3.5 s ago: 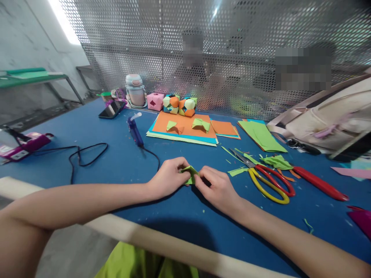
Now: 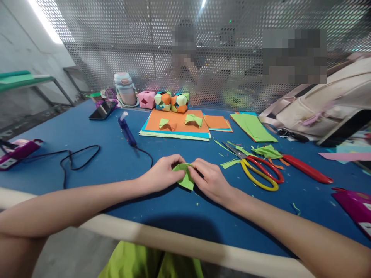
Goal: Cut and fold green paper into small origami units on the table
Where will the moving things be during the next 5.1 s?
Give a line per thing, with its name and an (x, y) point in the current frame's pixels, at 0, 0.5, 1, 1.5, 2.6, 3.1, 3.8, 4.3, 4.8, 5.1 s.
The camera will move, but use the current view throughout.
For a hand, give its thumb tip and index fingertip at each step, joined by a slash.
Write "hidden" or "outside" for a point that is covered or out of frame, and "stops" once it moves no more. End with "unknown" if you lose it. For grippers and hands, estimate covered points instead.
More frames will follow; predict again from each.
folded green origami paper: (185, 176) (184, 169) (183, 171) (186, 178) (182, 172) (174, 164) (177, 163) (177, 166) stops
stack of long colored paper strips: (253, 127) (253, 127) (253, 127) (253, 127) (253, 127) (253, 127) (249, 121) (253, 124) (251, 123) (249, 121)
left hand: (184, 171)/(185, 171) (185, 163)/(181, 167) (184, 160)/(186, 168) (186, 165)/(186, 175) (184, 165)/(187, 161) (178, 157)/(180, 156) (179, 157)/(183, 157) (176, 160)/(182, 159) stops
right hand: (190, 168)/(192, 177) (191, 168)/(195, 176) (192, 170)/(197, 178) (190, 168)/(193, 179) (195, 160)/(194, 170) (196, 156)/(193, 168) (248, 129)/(250, 130) (261, 124)/(258, 125) (245, 131)/(244, 130) (249, 129)/(250, 132)

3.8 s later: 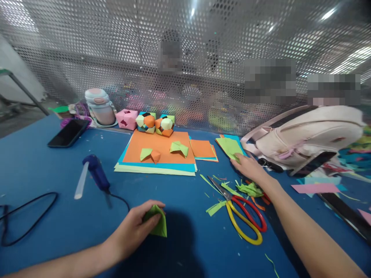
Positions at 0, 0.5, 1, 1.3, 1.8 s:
right hand: (232, 159)/(234, 159) (244, 155)/(242, 153) (230, 160)/(228, 157) (233, 158)/(234, 160) (230, 155)/(232, 152)

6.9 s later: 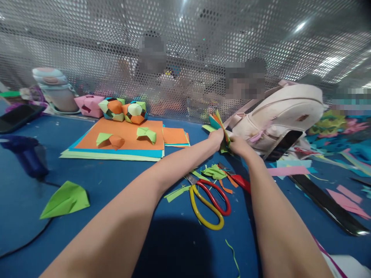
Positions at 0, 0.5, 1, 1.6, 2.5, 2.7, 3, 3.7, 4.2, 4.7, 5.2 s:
stack of long colored paper strips: hidden (214, 132) (218, 122) (188, 112) (116, 169) (114, 172) (112, 175) (116, 178) (120, 156) (127, 177) (124, 179)

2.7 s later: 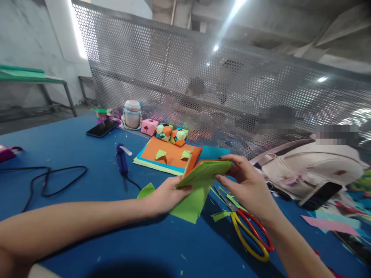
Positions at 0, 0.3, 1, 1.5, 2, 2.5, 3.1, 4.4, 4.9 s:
stack of long colored paper strips: (198, 183) (195, 185) (188, 187) (186, 171) (192, 189) (190, 190) (193, 194) (197, 191) (196, 191)
left hand: (196, 189)/(200, 187) (196, 186)/(199, 177) (187, 177)/(189, 174) (181, 162)/(183, 157) (186, 179)/(188, 177) (187, 184)/(191, 179) (190, 186)/(190, 175) (174, 180)/(176, 174) (172, 183)/(175, 178)
right hand: (218, 175)/(221, 161) (220, 179)/(218, 180) (217, 177)/(219, 173) (224, 170)/(225, 164) (211, 173)/(212, 167) (208, 175)/(207, 175) (198, 186)/(203, 172) (218, 208)/(220, 187) (211, 210)/(212, 198)

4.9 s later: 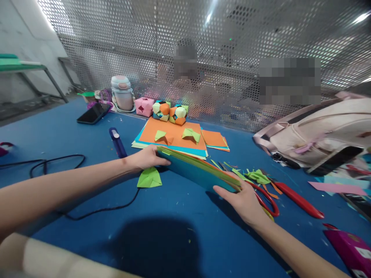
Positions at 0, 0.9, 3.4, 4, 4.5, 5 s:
stack of long colored paper strips: (198, 169) (205, 165) (179, 198) (199, 178) (213, 178) (228, 166)
left hand: (173, 164)/(175, 158) (172, 141)/(172, 143) (191, 189)/(196, 186) (196, 191)/(197, 190) (203, 231)/(204, 223) (174, 159)/(175, 162)

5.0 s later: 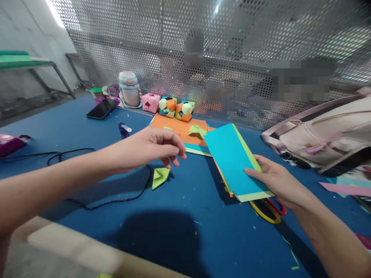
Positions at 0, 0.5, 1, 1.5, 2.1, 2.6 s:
folded green origami paper: (161, 178) (160, 176) (162, 177) (162, 179) (161, 188) (161, 188)
stack of long colored paper strips: (235, 162) (224, 172) (249, 140) (253, 138) (215, 146) (204, 149)
left hand: (184, 153)/(185, 156) (168, 173)/(171, 164) (161, 172)/(174, 167) (163, 173)/(174, 176) (209, 159)/(209, 156) (192, 159)/(197, 150)
right hand: (242, 166)/(240, 157) (231, 175)/(229, 165) (253, 148)/(253, 141) (255, 144)/(256, 139) (226, 152)/(221, 141) (226, 149)/(214, 161)

